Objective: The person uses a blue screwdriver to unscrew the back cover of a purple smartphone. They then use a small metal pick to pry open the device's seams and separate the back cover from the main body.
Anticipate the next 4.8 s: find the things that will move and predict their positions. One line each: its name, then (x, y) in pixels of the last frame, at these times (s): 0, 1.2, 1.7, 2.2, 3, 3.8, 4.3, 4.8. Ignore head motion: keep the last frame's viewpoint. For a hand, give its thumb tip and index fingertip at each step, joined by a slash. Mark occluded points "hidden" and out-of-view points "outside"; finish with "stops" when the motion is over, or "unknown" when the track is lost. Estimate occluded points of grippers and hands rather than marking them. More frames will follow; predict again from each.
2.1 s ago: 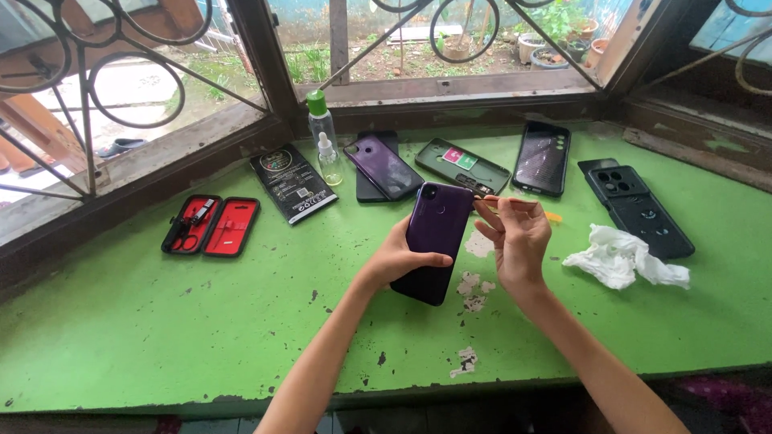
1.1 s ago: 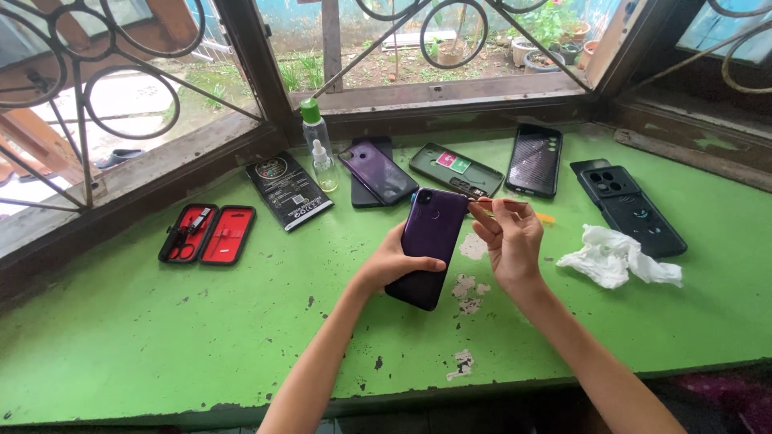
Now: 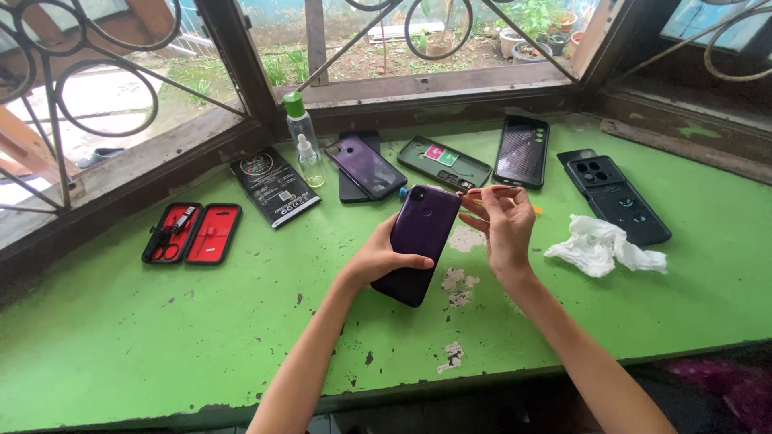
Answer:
small metal pick: (480, 193) (471, 178) (468, 187) (467, 186) (466, 187) (470, 184) (470, 185) (465, 194)
left hand: (439, 273)/(429, 231) (437, 279)/(430, 241) (436, 282)/(427, 247) (435, 281)/(429, 242) (434, 284)/(430, 244) (434, 284)/(431, 243) (441, 266)/(430, 247) (444, 261)/(432, 251)
right hand: (487, 188)/(493, 190) (469, 178)/(469, 175) (469, 182)/(468, 179) (467, 182)/(468, 180) (466, 184)/(467, 180) (467, 185)/(468, 179) (470, 183)/(469, 180) (468, 188)/(467, 185)

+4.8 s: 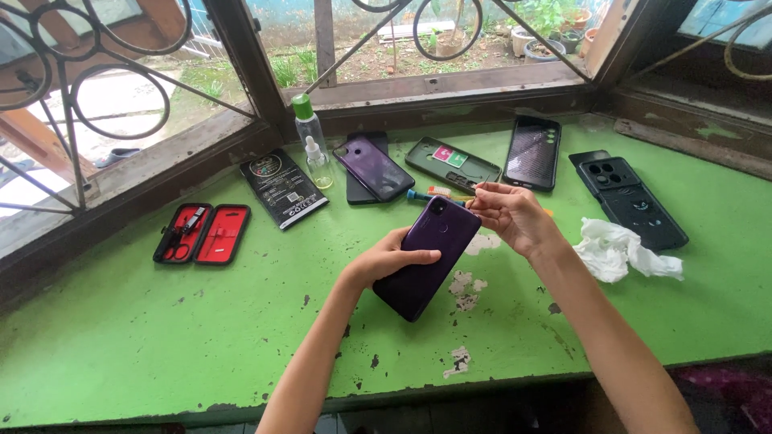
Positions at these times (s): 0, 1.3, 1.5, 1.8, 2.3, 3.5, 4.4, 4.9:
purple smartphone: (427, 256) (424, 247) (425, 248) (428, 251) (427, 245) (416, 215) (402, 219) (388, 210)
left hand: (451, 265)/(440, 254) (441, 286)/(421, 192) (428, 286)/(424, 194) (427, 291)/(432, 201) (425, 286)/(422, 195) (417, 241)/(372, 180) (418, 246)/(383, 194) (400, 234)/(367, 189)
right hand: (478, 190)/(476, 188) (473, 187)/(479, 183) (470, 192)/(474, 184) (490, 184)/(487, 183) (448, 215)/(461, 228) (440, 248)/(447, 191) (437, 235)/(439, 194) (483, 193)/(466, 186)

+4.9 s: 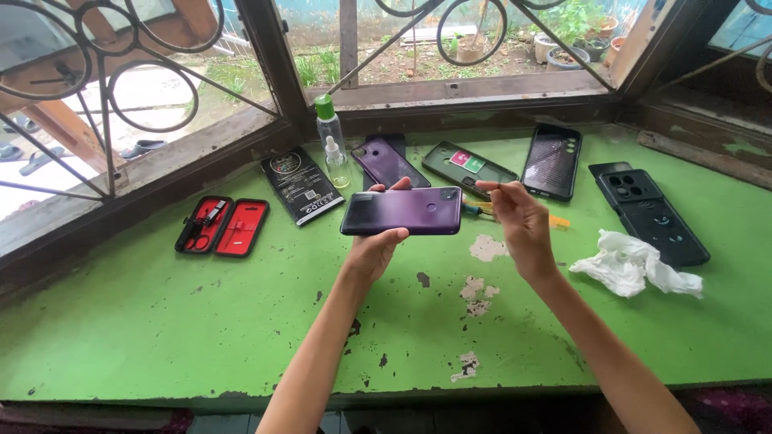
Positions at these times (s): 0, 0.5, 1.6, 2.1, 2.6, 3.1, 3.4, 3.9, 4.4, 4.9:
purple smartphone: (402, 211) (397, 207) (395, 206) (397, 206) (400, 206) (398, 204) (399, 203) (407, 201) (420, 207) (418, 217)
left hand: (413, 235)/(383, 189) (406, 229)/(376, 187) (406, 229)/(374, 184) (414, 233)/(375, 184) (416, 234)/(378, 184) (415, 235)/(364, 180) (413, 229)/(371, 171) (413, 231)/(360, 174) (414, 242)/(378, 178) (405, 255)/(387, 193)
right hand: (498, 199)/(481, 191) (494, 203)/(487, 203) (490, 205)/(486, 204) (493, 207)/(486, 205) (491, 206)/(489, 205) (487, 208)/(486, 208) (488, 208)/(489, 208) (496, 205)/(495, 204) (501, 201)/(500, 201) (494, 206)/(495, 207)

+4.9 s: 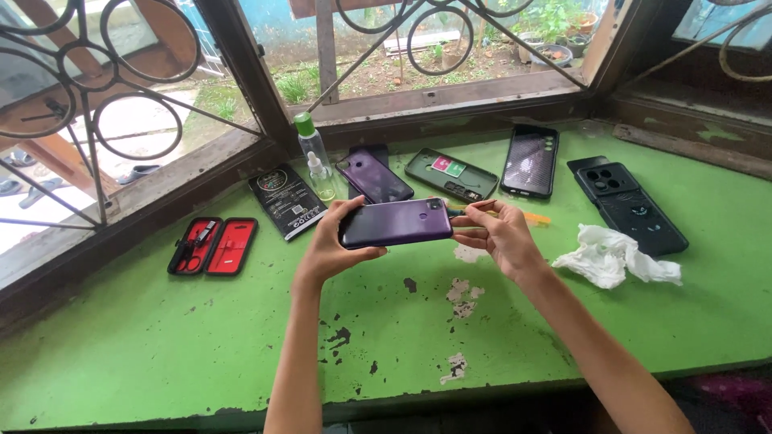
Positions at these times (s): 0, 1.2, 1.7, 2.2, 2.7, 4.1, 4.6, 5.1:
left hand: (384, 261)/(365, 202) (384, 264)/(379, 211) (384, 270)/(382, 216) (384, 266)/(380, 214) (384, 265)/(379, 213) (385, 265)/(380, 212) (386, 270)/(384, 215) (388, 273)/(386, 216)
right hand: (469, 208)/(470, 209) (471, 203)/(472, 202) (482, 210)/(486, 211) stops

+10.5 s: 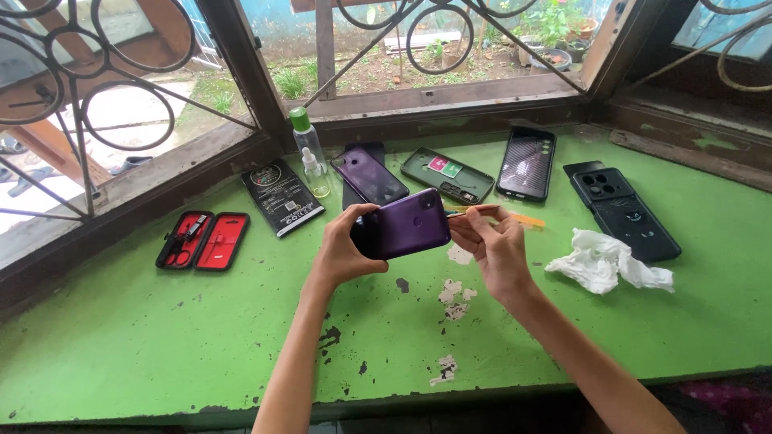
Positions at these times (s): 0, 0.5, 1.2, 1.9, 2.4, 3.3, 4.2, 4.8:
purple smartphone: (402, 225) (402, 226) (404, 231) (413, 245) (415, 239) (417, 243) (413, 254) (402, 264)
left hand: (387, 268)/(378, 213) (386, 269)/(378, 212) (394, 275)/(388, 215) (417, 288)/(405, 220) (404, 282)/(398, 209) (408, 283)/(401, 211) (416, 282)/(401, 234) (425, 246)/(435, 232)
right hand: (473, 212)/(471, 212) (473, 211)/(477, 210) (470, 214)/(468, 215) (476, 204)/(476, 205) (462, 214)/(472, 203) (450, 241)/(460, 207) (451, 239)/(455, 216) (444, 239)/(449, 216)

